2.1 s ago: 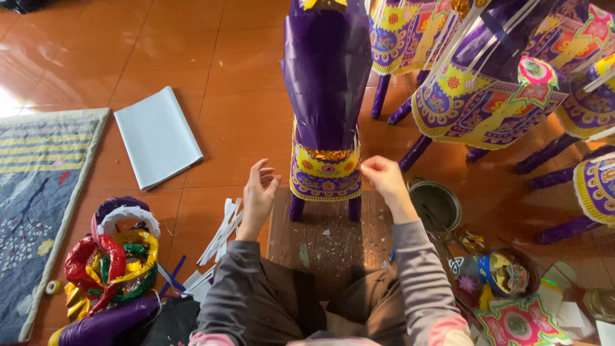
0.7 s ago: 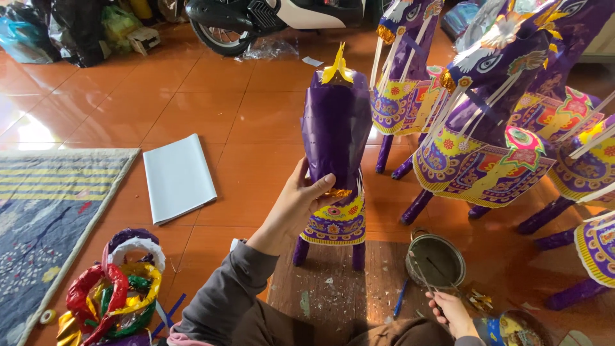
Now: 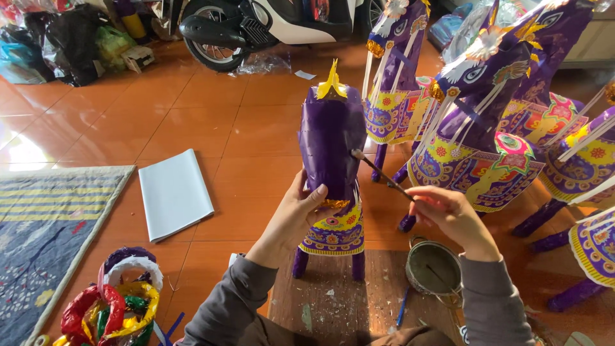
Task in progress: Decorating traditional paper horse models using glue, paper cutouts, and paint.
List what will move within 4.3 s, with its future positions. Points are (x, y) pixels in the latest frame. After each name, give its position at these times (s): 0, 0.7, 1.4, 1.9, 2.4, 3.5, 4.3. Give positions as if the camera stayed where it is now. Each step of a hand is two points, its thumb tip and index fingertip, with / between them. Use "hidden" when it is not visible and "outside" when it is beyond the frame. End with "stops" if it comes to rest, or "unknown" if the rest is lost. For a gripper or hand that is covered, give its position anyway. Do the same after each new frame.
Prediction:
thin dark glue brush: (386, 177) (384, 157) (321, 157) (306, 170) (302, 141) (425, 288) (384, 248)
left hand: (326, 185)/(317, 161) (326, 187)/(320, 164) (321, 193)/(322, 166) (322, 193)/(320, 164) (321, 193)/(320, 167) (296, 237)/(303, 218) (282, 189)/(321, 190)
right hand: (417, 204)/(405, 192) (402, 183)/(397, 172) (386, 146)/(385, 146) (359, 148)/(356, 157) (348, 125)/(348, 142) (422, 305)/(422, 299) (380, 277)/(376, 270)

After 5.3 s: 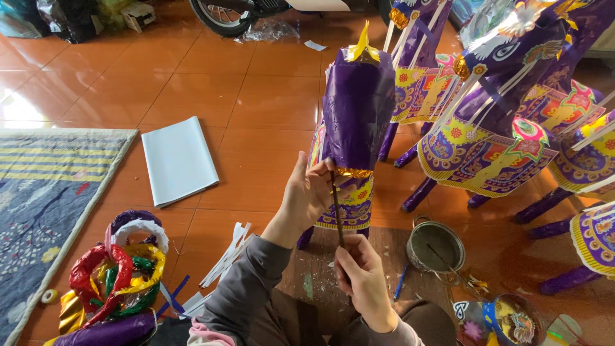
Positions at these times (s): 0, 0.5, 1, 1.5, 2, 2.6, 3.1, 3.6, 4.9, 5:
purple paper horse with unfinished face: (352, 144) (353, 143) (359, 146) (355, 146) (367, 141) (381, 129) (381, 129) (381, 129) (382, 165) (383, 168)
thin dark glue brush: (337, 213) (370, 212) (369, 210) (382, 199) (389, 177) (445, 256) (403, 167) (390, 165) (327, 56) (324, 62)
left hand: (304, 152)/(329, 172) (304, 153)/(339, 164) (304, 152)/(346, 160) (294, 155)/(338, 158) (304, 155)/(339, 155) (399, 174)/(398, 155) (372, 179)/(391, 197) (310, 238)/(302, 235) (314, 241)/(309, 233) (313, 240)/(308, 232)
right hand: (337, 250)/(339, 247) (369, 239)/(357, 237) (372, 234)/(357, 231) (384, 213)/(383, 209) (398, 194)/(395, 189) (451, 273)/(440, 272) (421, 190)/(413, 181) (400, 185)/(399, 176) (310, 105)/(316, 108) (305, 107)/(310, 107)

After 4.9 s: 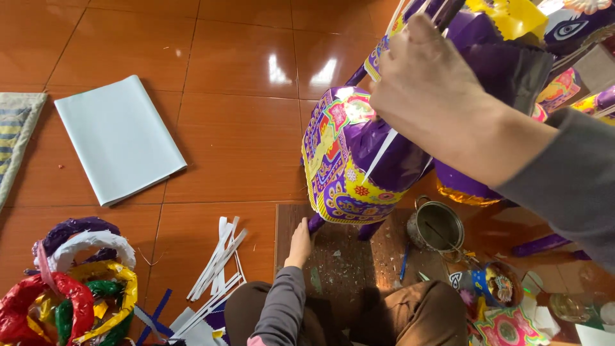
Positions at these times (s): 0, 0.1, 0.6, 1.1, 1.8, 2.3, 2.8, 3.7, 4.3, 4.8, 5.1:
purple paper horse with unfinished face: (404, 149) (403, 153) (400, 163) (384, 137) stops
thin dark glue brush: (437, 17) (433, 28) (406, 61) hidden hidden hidden hidden hidden hidden hidden hidden
blue scalloped paper strip: (154, 324) (154, 324) (154, 324) (154, 324) (154, 324) (154, 324) (138, 328) (278, 289) (429, 245) (464, 193) (456, 187)
left hand: (317, 231)/(309, 222) (316, 230)/(309, 221) (314, 230)/(306, 220) (282, 232)/(273, 218) outside outside (159, 340)/(155, 338) (218, 285)/(231, 260) (289, 263)/(291, 252) (264, 191)/(263, 184) (268, 182)/(268, 177)
right hand: (392, 92)/(395, 96) (386, 95)/(390, 95) (382, 111)/(379, 116) (574, 216)/(568, 213) (394, 263)/(386, 254) outside outside (326, 293)/(326, 289) (562, 236)/(562, 233) outside (609, 190)/(612, 195)

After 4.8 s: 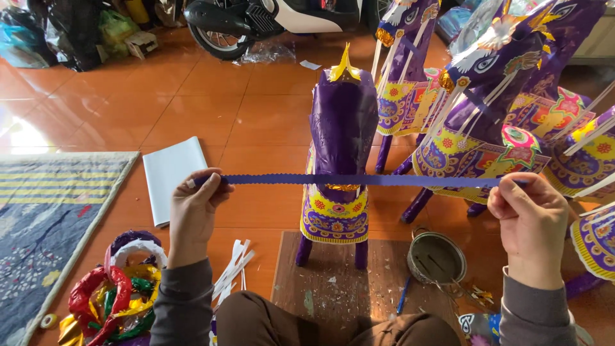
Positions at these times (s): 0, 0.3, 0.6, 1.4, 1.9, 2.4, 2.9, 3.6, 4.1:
blue scalloped paper strip: (357, 180) (359, 178) (361, 180) (337, 188) (334, 189) (356, 188) (365, 184) (351, 176) (334, 176)
left hand: (216, 176)/(217, 174) (224, 175)/(226, 172) (232, 172)/(235, 170) (311, 147)/(309, 147) (319, 147)/(317, 145) (316, 138)/(317, 141) (322, 141)/(321, 143) (295, 145)/(307, 139) (304, 153)/(313, 142)
right hand: (504, 180)/(507, 184) (496, 177)/(500, 182) (492, 176)/(496, 180) (371, 143)/(370, 144) (363, 144)/(365, 145) (366, 159)/(365, 159) (365, 158)/(363, 157) (360, 162)/(359, 155) (357, 165)/(348, 148)

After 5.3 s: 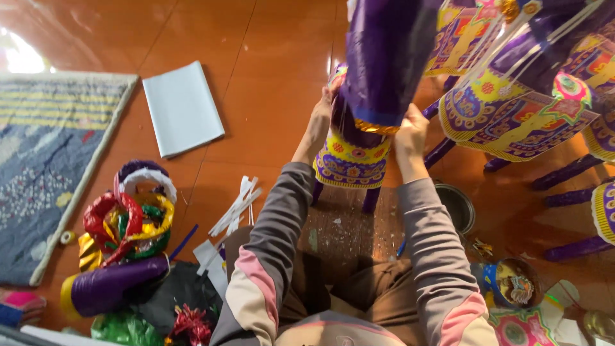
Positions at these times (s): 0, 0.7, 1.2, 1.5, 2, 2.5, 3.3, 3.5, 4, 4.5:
purple paper horse with unfinished face: (370, 101) (367, 139) stops
blue scalloped paper strip: (377, 117) hidden hidden hidden hidden hidden (382, 143) stops
small bunch of white paper strips: hidden (217, 214) (217, 214) (209, 212) (217, 191) (226, 194) (380, 229) (410, 229) (425, 231) (393, 220)
long bundle of white paper strips: (236, 206) (236, 206) (242, 194) (240, 198) (225, 192) (240, 201) (230, 221) stops
left hand: (329, 84)/(347, 77) (214, 232)/(212, 228) (242, 198)/(244, 193) (247, 197)/(243, 197) (210, 206)/(209, 203) (242, 202)/(229, 196) (210, 192)/(210, 196) (205, 202)/(208, 196) (226, 189)/(215, 182) (344, 233)/(344, 220)
right hand: (400, 120)/(392, 102) (355, 260)/(357, 252) (336, 262)/(336, 257) (294, 241)/(291, 237) (248, 207)/(248, 204) (262, 216)/(262, 215) (391, 230)/(398, 225) (405, 227)/(404, 226) (418, 229)/(419, 232) (384, 233)/(395, 223)

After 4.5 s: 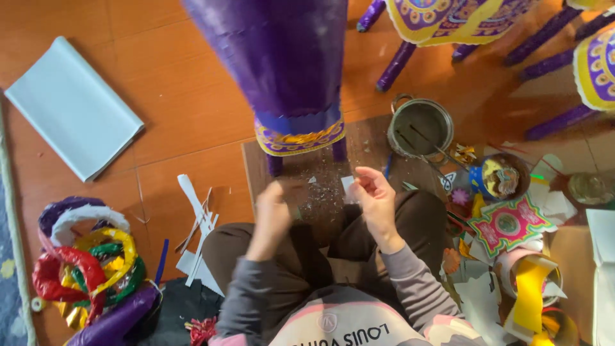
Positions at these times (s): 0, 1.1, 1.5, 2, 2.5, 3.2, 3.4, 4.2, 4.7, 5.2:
small bunch of white paper strips: (349, 188) (299, 213) (305, 211) (324, 216) (322, 216) (331, 214) (322, 220) (313, 249) (325, 240) (324, 241)
left hand: (309, 197)/(304, 183) (329, 198)/(326, 192) (327, 201)/(325, 195) (324, 208)/(329, 198) (326, 206)/(327, 199) (326, 209)/(328, 196) (322, 209)/(321, 194) (323, 213)/(337, 203) (327, 223)/(331, 218) (322, 218)/(328, 222)
right hand: (350, 184)/(358, 168) (334, 198)/(339, 191) (330, 198)/(333, 194) (331, 200)/(335, 195) (329, 207)/(329, 204) (333, 202)/(335, 202) (326, 207)/(330, 201) (328, 237)/(324, 192) (336, 226)/(324, 200) (334, 224)/(329, 212)

